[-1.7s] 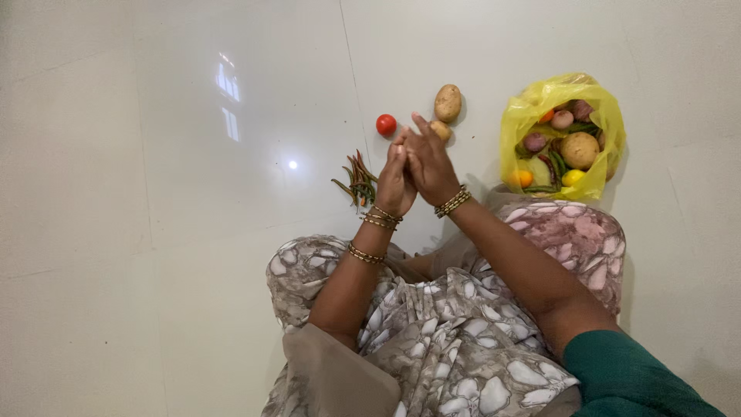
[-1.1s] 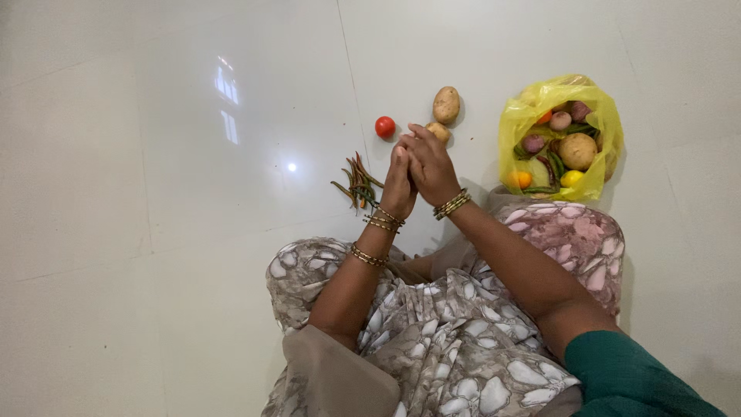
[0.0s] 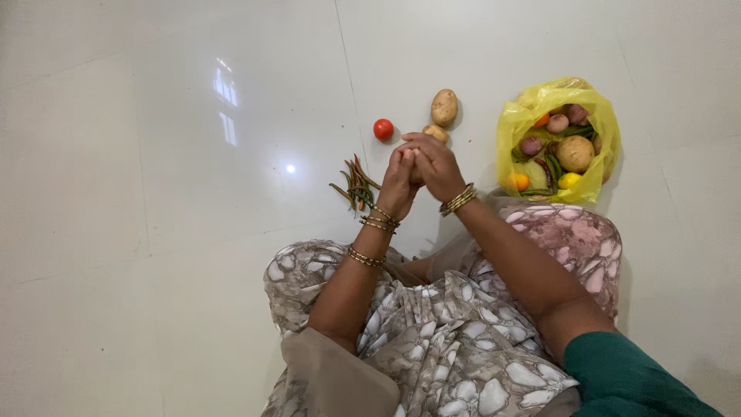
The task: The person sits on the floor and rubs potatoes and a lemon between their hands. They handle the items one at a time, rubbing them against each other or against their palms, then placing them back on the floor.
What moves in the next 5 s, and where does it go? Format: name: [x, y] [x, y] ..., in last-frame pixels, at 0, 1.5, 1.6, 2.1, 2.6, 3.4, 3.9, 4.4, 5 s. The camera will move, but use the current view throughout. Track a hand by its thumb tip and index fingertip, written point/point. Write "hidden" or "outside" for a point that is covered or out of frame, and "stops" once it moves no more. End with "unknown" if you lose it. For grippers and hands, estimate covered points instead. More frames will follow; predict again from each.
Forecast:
light brown oval potato: [416, 168] [431, 169] [435, 170] [391, 150] [426, 169] [404, 160] [393, 152] [430, 169] [416, 162]
left hand: [405, 151]/[417, 148] [423, 159]/[427, 153] [434, 166]/[432, 152] [371, 146]/[386, 135] [426, 163]/[424, 147] [394, 151]/[402, 144] [380, 149]/[399, 139] [433, 169]/[429, 150] [389, 155]/[412, 144]
right hand: [417, 150]/[404, 148] [447, 127]/[430, 122] [454, 125]/[433, 122] [395, 182]/[387, 156] [437, 131]/[416, 143] [404, 174]/[403, 141] [400, 174]/[392, 148] [444, 133]/[434, 121] [406, 169]/[402, 150]

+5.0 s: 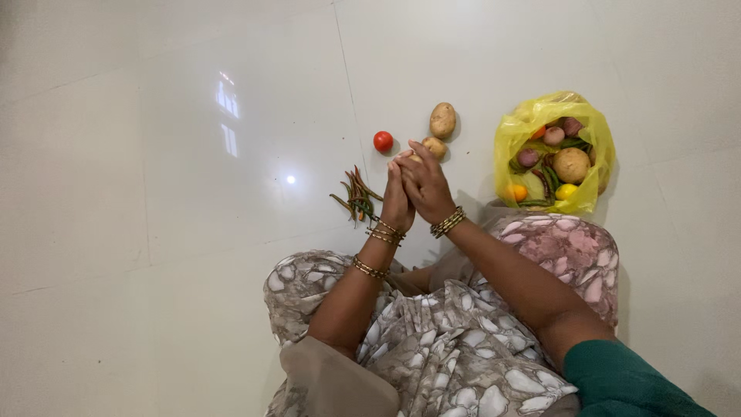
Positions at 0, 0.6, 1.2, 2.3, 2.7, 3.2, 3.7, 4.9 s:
light brown oval potato: [416, 170] [402, 162] [433, 180] [434, 184] [434, 183] [433, 182] [395, 164] [391, 166]
left hand: [389, 163]/[411, 153] [396, 163]/[396, 149] [426, 175]/[431, 156] [410, 173]/[433, 162] [378, 162]/[405, 150] [437, 185]/[432, 161] [375, 159]/[390, 148] [373, 162]/[387, 154]
right hand: [406, 177]/[401, 158] [405, 178]/[414, 145] [460, 134]/[446, 122] [447, 141]/[437, 130] [402, 183]/[400, 155] [443, 143]/[435, 131] [399, 191]/[387, 171] [399, 196]/[389, 173]

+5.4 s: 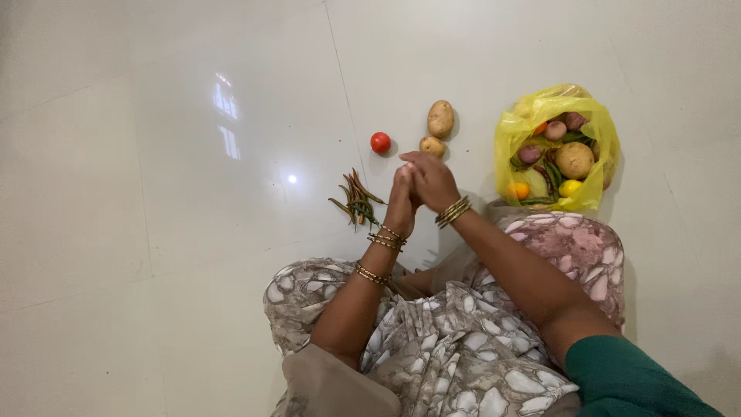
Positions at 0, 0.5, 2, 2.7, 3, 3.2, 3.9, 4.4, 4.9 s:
light brown oval potato: [397, 173] [409, 179] [386, 173] [403, 178] [411, 180] [409, 180] [405, 181] [398, 179] [396, 181]
left hand: [401, 170]/[419, 167] [406, 175]/[411, 169] [371, 173]/[376, 163] [413, 178]/[417, 172] [412, 180]/[411, 166] [383, 174]/[390, 167] [404, 181]/[389, 167] [390, 176]/[382, 167] [391, 178]/[384, 167]
right hand: [411, 164]/[402, 156] [416, 165]/[407, 165] [393, 203]/[384, 181] [409, 166]/[400, 166] [419, 159]/[406, 162] [395, 190]/[391, 168] [403, 195]/[410, 164] [401, 190]/[410, 169] [406, 195]/[411, 171]

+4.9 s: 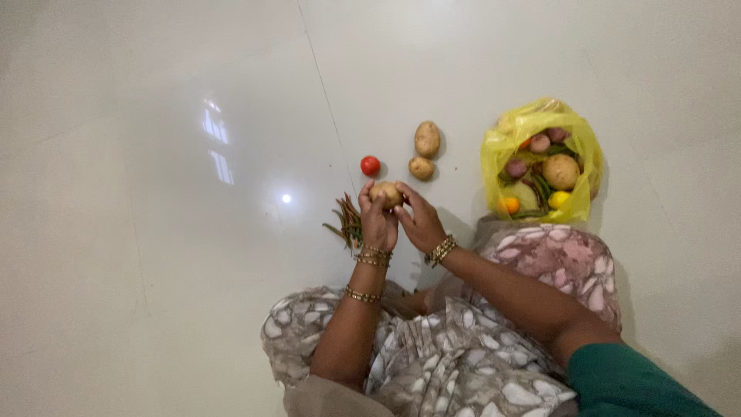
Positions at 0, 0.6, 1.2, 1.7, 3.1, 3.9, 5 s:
light brown oval potato: [386, 195] [428, 209] [391, 197] [399, 205] [395, 207] [372, 171] [366, 169]
left hand: [380, 192]/[373, 181] [427, 214]/[424, 186] [370, 194]/[387, 187] [389, 207]/[392, 192] [381, 200]/[391, 186] [352, 171]/[367, 157] [353, 167]/[360, 155]
right hand: [396, 207]/[399, 183] [429, 161]/[416, 159] [391, 215]/[386, 194] [398, 205]/[393, 194] [391, 198]/[380, 180] [378, 198]/[363, 180] [377, 201]/[365, 179]

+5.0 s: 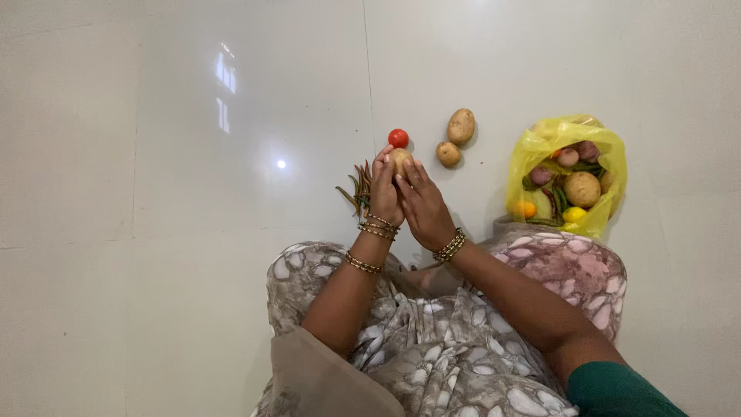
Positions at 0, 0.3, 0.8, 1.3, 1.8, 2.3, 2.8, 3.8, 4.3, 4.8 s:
light brown oval potato: [399, 162] [398, 169] [386, 179] [401, 182] [402, 183] [401, 176] [437, 203] [421, 180] [412, 167] [419, 172]
left hand: [385, 157]/[393, 146] [387, 160]/[391, 149] [380, 170]/[380, 166] [397, 178]/[394, 167] [399, 181]/[395, 170] [396, 174]/[394, 163] [440, 207]/[440, 184] [428, 177]/[441, 174] [407, 164]/[415, 152] [386, 160]/[422, 152]
right hand: [404, 198]/[398, 173] [409, 196]/[404, 168] [451, 205]/[456, 172] [440, 168]/[446, 141] [405, 196]/[415, 166] [408, 192]/[416, 166] [441, 163]/[426, 163] [441, 168]/[430, 162] [421, 181]/[421, 153] [408, 178]/[404, 155]

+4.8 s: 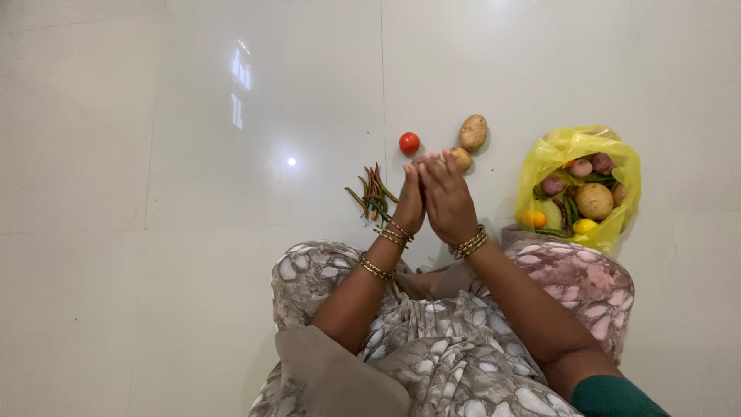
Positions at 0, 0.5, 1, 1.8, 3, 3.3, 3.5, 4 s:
light brown oval potato: [433, 178] [439, 184] [414, 163] [435, 180] [438, 174] [440, 173] [438, 169] [418, 157]
left hand: [403, 165]/[438, 158] [445, 186]/[440, 167] [393, 150]/[411, 143] [421, 165]/[432, 159] [436, 168]/[432, 158] [431, 164]/[436, 150] [426, 160]/[438, 149] [401, 149]/[414, 139]
right hand: [425, 184]/[421, 161] [453, 161]/[443, 151] [410, 211]/[405, 186] [441, 168]/[432, 154] [455, 165]/[438, 153] [443, 169]/[450, 152] [436, 172]/[443, 154] [419, 191]/[412, 170]

